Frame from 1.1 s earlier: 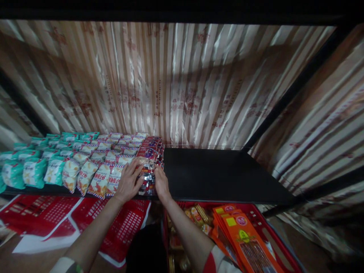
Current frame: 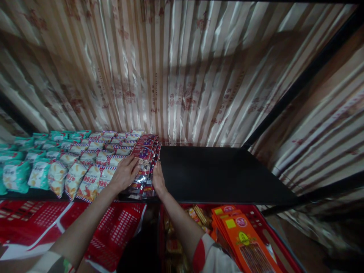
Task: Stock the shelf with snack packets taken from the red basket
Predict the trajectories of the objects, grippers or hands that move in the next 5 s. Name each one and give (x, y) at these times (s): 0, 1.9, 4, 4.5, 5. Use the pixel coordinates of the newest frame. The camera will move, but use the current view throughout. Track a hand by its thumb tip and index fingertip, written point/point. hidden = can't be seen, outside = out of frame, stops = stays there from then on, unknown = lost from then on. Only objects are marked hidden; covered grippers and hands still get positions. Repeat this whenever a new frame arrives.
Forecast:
orange snack stick packet: (247, 247) (247, 247) (250, 264) (242, 255) (225, 245)
left hand: (139, 167)/(139, 159) outside outside outside/(240, 266) (232, 262)/(217, 239)
right hand: (157, 166)/(157, 162) outside outside/(270, 265) (273, 265)/(261, 258) (256, 253)/(245, 250)

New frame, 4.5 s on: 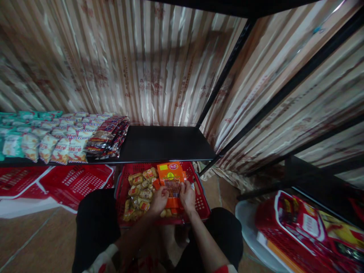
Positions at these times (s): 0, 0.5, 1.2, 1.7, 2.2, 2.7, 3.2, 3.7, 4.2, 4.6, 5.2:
orange snack stick packet: (172, 185) (161, 180) (152, 174) (147, 174) (143, 172) (139, 165) (139, 153) (138, 149) (138, 147) (139, 139) (139, 130)
left hand: (167, 192)/(168, 189) (161, 185)/(157, 177) (155, 176)/(148, 171) (150, 174)/(149, 172) (141, 172)/(142, 173) (136, 163)/(137, 162) (137, 153)/(138, 150) (132, 152)/(134, 150) (132, 151)/(131, 147) (135, 144)/(135, 142) (138, 140)/(137, 135)
right hand: (183, 184)/(181, 184) (173, 178)/(170, 179) (160, 173)/(158, 175) (151, 180)/(148, 179) (141, 178)/(138, 176) (148, 166)/(149, 161) (147, 155)/(147, 158) (145, 151)/(145, 153) (144, 150)/(145, 151) (146, 142)/(146, 142) (145, 134)/(145, 133)

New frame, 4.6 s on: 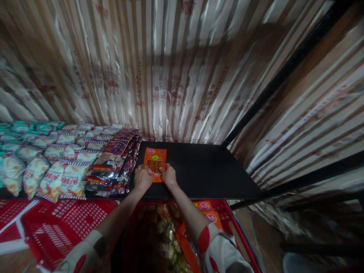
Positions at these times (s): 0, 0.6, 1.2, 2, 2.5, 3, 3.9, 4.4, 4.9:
orange snack stick packet: (154, 165) (154, 151) (152, 147) stops
left hand: (148, 172)/(148, 168) (151, 164)/(149, 156) (150, 157)/(148, 152) (149, 151)/(148, 148) (149, 155)/(149, 152) (151, 159)/(147, 154) stops
right hand: (162, 168)/(162, 168) (160, 155)/(160, 154) (158, 149)/(161, 144) (157, 142)/(158, 139) (159, 148)/(160, 145) (146, 143)/(146, 138) stops

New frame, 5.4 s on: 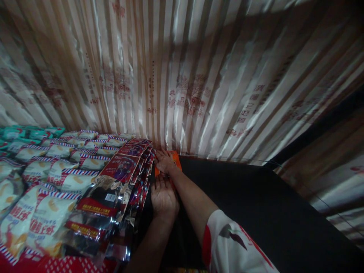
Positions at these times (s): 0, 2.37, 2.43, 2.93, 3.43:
orange snack stick packet: (168, 164) (163, 170) stops
left hand: (170, 189)/(165, 177) outside/(220, 268) outside outside outside
right hand: (155, 159)/(155, 152) (210, 219)/(202, 201) (221, 237)/(210, 214) outside outside

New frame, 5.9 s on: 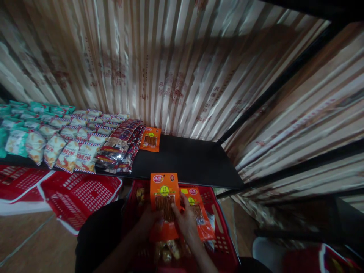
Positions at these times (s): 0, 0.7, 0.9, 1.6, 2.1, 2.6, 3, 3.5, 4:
orange snack stick packet: (165, 206) (157, 183) (156, 176) (152, 155) (152, 147) (152, 141) stops
left hand: (165, 212)/(166, 205) (156, 187)/(157, 184) (155, 179)/(154, 176) (146, 156)/(145, 152) (149, 152)/(148, 149) (150, 149)/(148, 147) (150, 149)/(149, 145) (151, 147)/(149, 143) (150, 146)/(149, 141)
right hand: (175, 203)/(178, 194) (166, 183)/(167, 176) (163, 177)/(167, 169) (160, 156)/(163, 150) (159, 148)/(161, 143) (158, 145)/(159, 142) (158, 144)/(158, 142) stops

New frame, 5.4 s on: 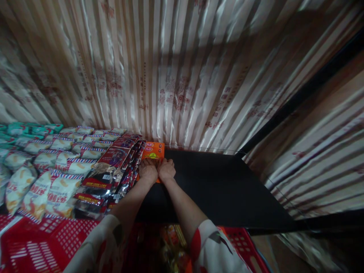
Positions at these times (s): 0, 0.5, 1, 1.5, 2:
left hand: (151, 167)/(147, 160) (154, 162)/(150, 159) (155, 160)/(149, 159) (153, 161)/(152, 160) (169, 186)/(169, 182)
right hand: (161, 161)/(162, 162) (161, 161)/(163, 162) (161, 161)/(162, 162) (161, 162)/(163, 160) (172, 182)/(169, 173)

